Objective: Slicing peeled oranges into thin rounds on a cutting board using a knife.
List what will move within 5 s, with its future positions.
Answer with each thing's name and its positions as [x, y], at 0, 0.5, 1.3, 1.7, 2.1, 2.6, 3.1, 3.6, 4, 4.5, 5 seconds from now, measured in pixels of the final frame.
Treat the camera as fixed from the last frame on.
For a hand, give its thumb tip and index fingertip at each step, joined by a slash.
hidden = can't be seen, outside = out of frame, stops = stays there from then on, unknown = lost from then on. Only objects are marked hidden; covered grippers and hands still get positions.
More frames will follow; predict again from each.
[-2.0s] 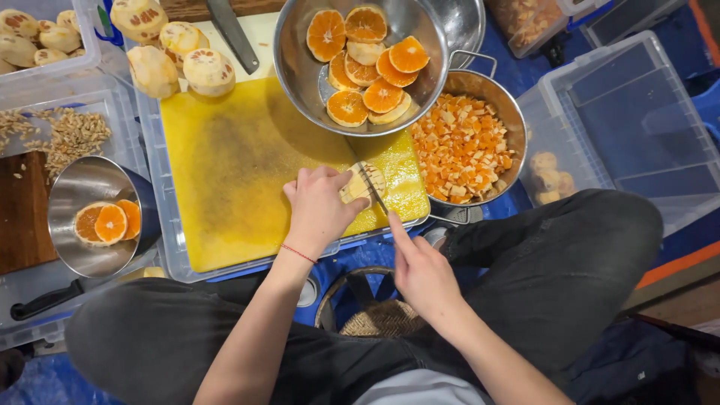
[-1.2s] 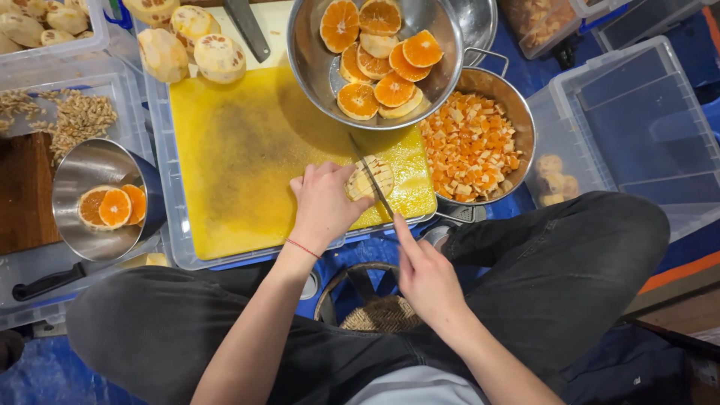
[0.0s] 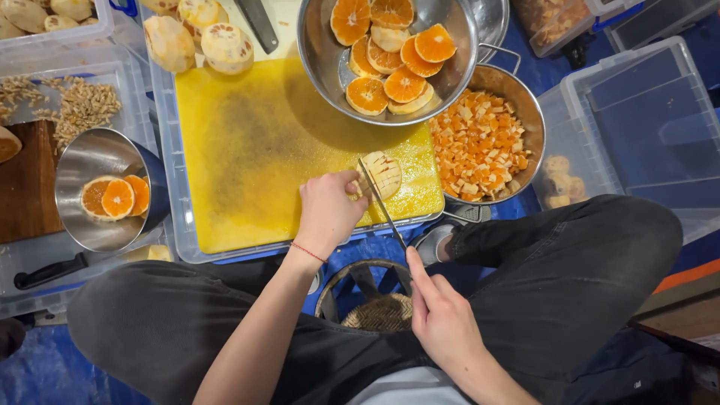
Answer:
knife with wooden handle: [388, 218] [383, 209] [381, 218] [446, 192] [481, 191] [478, 177] [480, 178] [493, 174] [453, 220] [386, 209] [379, 209]
pale scored orange end slice: [379, 177] [379, 176] [383, 175] [442, 158] hidden hidden hidden hidden hidden hidden hidden
small peeled orange slice: [404, 84] [404, 84] [404, 84] [404, 84] [404, 84] [404, 76] [390, 83] [399, 182] [363, 182] stops
left hand: [365, 193]/[362, 183] [363, 195]/[362, 198] [320, 190]/[314, 175] [311, 180]/[297, 165] [354, 167]/[345, 150] [417, 89]/[391, 73] [400, 85]/[384, 71] [394, 184]/[407, 176] [365, 200]/[350, 170] [363, 195]/[357, 173] [361, 195]/[352, 187]
right hand: [414, 289]/[410, 251] [409, 276]/[403, 237] [405, 280]/[399, 243] [459, 241]/[461, 206] [484, 233]/[490, 201] [481, 220]/[486, 188] [486, 226]/[486, 193] [491, 222]/[497, 190] [466, 281]/[472, 246] [410, 272]/[404, 235] [404, 276]/[399, 239]

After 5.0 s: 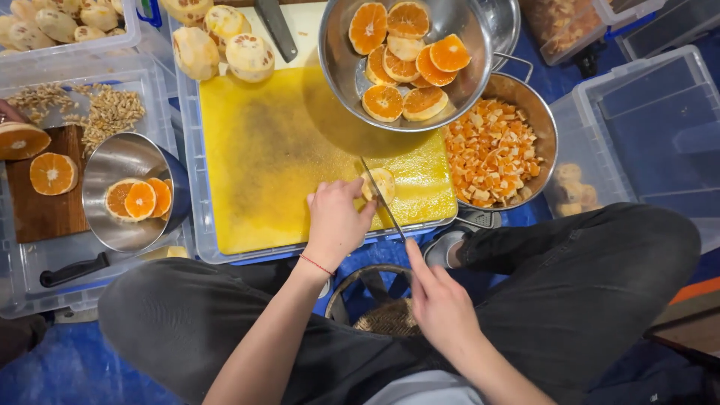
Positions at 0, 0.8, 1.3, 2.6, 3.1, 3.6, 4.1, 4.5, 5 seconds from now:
knife with wooden handle: [390, 214] [384, 213] [448, 230] [410, 200] [408, 213] [419, 208] [476, 193] [472, 177] [476, 187]
small peeled orange slice: [378, 186] [378, 187] [401, 180] [397, 181] [408, 178] [434, 186] hidden hidden hidden
left hand: [373, 200]/[364, 192] [363, 200]/[362, 211] [410, 190]/[396, 167] [393, 196]/[384, 187] [381, 198]/[386, 201] [320, 171]/[320, 168] [386, 77]/[378, 92] [363, 36]/[356, 33] [372, 60]/[352, 59]
right hand: [414, 280]/[410, 243] [410, 270]/[405, 235] [467, 292]/[468, 257] [427, 267]/[428, 231] [425, 275]/[422, 237] [451, 250]/[453, 220] [483, 236]/[488, 203] [476, 235]/[480, 203] [484, 238]/[483, 207]

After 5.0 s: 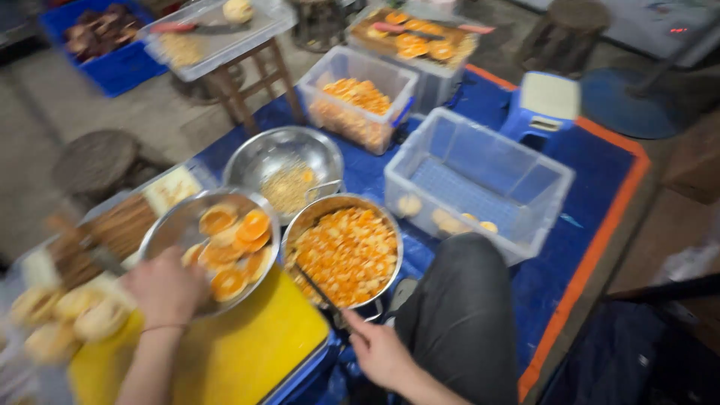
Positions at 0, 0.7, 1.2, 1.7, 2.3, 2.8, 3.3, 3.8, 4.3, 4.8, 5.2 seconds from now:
knife with wooden handle: [325, 299] [303, 349] [317, 358] [295, 354] [287, 364] [279, 369] [271, 370] [264, 368] [320, 338] [300, 337] [301, 351]
peeled orange end slice: hidden [235, 336] [239, 334] [241, 348] [246, 349] [250, 346] [253, 347] [252, 343] [274, 327] stops
left hand: [194, 265]/[180, 271] [242, 367]/[227, 342] [243, 342]/[232, 331] [247, 361]/[229, 336] [255, 361]/[239, 344] [251, 361]/[241, 347] [242, 368]/[246, 364] [241, 364]/[246, 376] [285, 333]/[265, 316] [280, 343]/[267, 322] [276, 343]/[264, 324]
right hand: [354, 335]/[341, 309] [340, 385]/[324, 354] [363, 399]/[345, 365] [342, 402]/[323, 370] outside/[310, 381] outside/[301, 383] outside/[295, 386] outside/[281, 376] [360, 390]/[343, 356] [335, 384]/[318, 349] [342, 402]/[321, 368]

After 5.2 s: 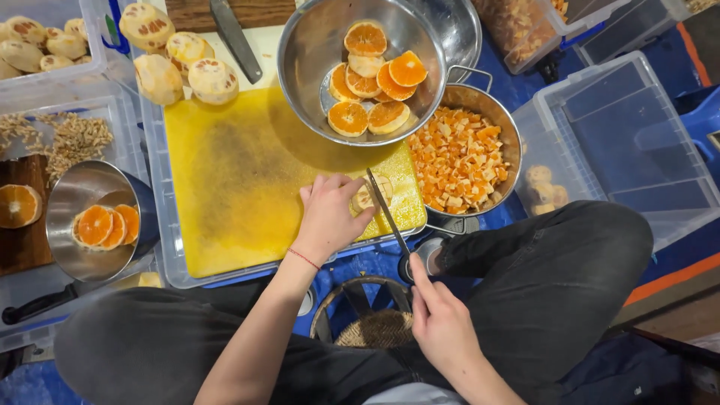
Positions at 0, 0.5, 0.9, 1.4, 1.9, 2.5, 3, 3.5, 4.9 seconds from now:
knife with wooden handle: [396, 230] [393, 234] [376, 211] [377, 225] [385, 230] [484, 193] [473, 183] [472, 184] [378, 223]
peeled orange slice: [395, 84] [395, 84] [395, 84] [395, 84] [395, 84] [395, 84] [392, 82] [392, 83] [342, 202]
left hand: [374, 209]/[366, 184] [367, 208]/[359, 190] [366, 209]/[360, 196] [355, 206]/[356, 213] [345, 200]/[335, 187] [344, 161]/[338, 142] [390, 88]/[374, 80] [386, 94]/[370, 83] [349, 217]/[335, 199]
right hand: [415, 293]/[412, 256] [412, 301]/[412, 265] [393, 272]/[391, 235] [399, 289]/[394, 250] [406, 298]/[402, 258] [483, 232]/[490, 197] [475, 231]/[482, 197] [478, 232]/[480, 199] [404, 284]/[398, 250]

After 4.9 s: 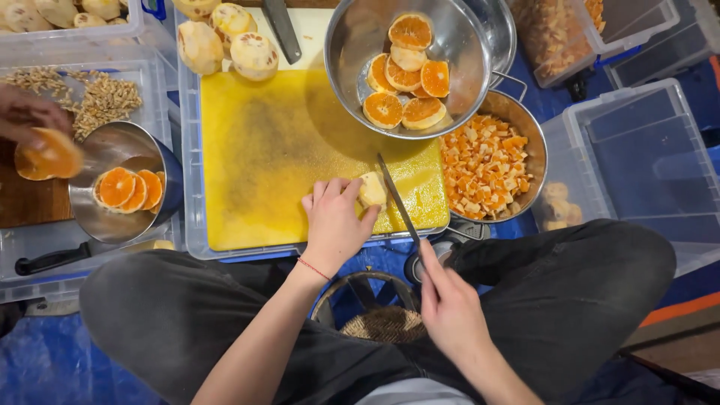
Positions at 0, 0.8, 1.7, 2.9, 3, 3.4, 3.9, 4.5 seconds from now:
knife with wooden handle: [405, 215] [390, 225] [400, 216] [419, 204] [429, 214] [410, 201] [405, 206] [404, 216]
peeled orange slice: [371, 190] [378, 191] [379, 190] [401, 188] [398, 190] [402, 185] stops
left hand: [376, 206]/[364, 186] [368, 202]/[365, 183] [378, 206]/[367, 200] [409, 201]/[396, 172] [406, 204]/[393, 172] [400, 202]/[391, 174] [393, 199]/[388, 183] [380, 198]/[379, 201]
right hand: [425, 279]/[423, 244] [406, 291]/[407, 252] [418, 285]/[420, 249] [435, 267]/[437, 231] [444, 283]/[446, 248] [422, 263]/[425, 226] [418, 275]/[419, 235] [420, 287]/[419, 246]

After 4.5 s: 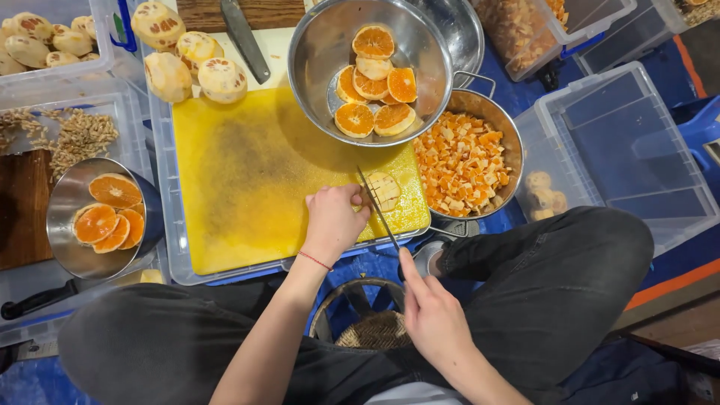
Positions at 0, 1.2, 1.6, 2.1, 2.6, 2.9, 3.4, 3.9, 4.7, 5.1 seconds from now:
knife with wooden handle: [385, 223] [448, 200] [473, 200] [437, 214] [381, 226] [376, 210] [362, 211] [369, 211] [420, 230] [402, 204]
round orange slice: [354, 119] [350, 127] [370, 104] [359, 195] [349, 195] [348, 196] [349, 196] [357, 190] [386, 198] [386, 197]
left hand: [360, 207]/[360, 210] [364, 122]/[348, 106] [365, 97]/[349, 92] [351, 189]/[340, 182] [352, 214]/[338, 180] [352, 214]/[332, 179] [344, 215]/[329, 193] [340, 203]/[340, 193] [394, 217]/[375, 174] [394, 217]/[382, 183]
right hand: [407, 291]/[402, 251] [458, 247]/[462, 216] [463, 243]/[461, 224] [447, 257]/[436, 248] [408, 290]/[399, 249] [399, 276]/[393, 237] [385, 275]/[378, 235] [396, 276]/[388, 235] [439, 302]/[437, 263] [416, 267]/[413, 227]

